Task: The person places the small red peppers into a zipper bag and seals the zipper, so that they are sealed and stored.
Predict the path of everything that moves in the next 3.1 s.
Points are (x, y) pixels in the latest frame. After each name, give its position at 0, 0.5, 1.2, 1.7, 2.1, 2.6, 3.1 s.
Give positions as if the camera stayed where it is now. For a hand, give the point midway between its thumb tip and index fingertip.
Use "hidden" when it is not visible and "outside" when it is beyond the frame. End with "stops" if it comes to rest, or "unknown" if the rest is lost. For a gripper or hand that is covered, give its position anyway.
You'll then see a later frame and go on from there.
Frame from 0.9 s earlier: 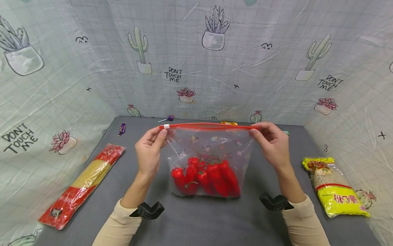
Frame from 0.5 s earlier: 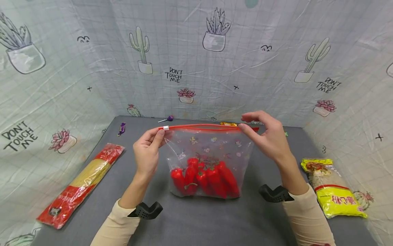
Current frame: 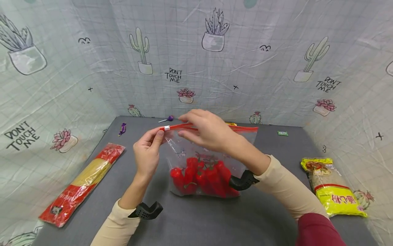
clear zipper bag of small red peppers: (207, 162) (206, 163) (203, 164) (201, 162) (205, 148) (208, 143) (208, 170)
left hand: (162, 130) (161, 132) (157, 133) (153, 131) (162, 118) (168, 135) (169, 193)
right hand: (178, 128) (164, 132) (192, 132) (242, 130) (251, 119) (251, 138) (246, 197)

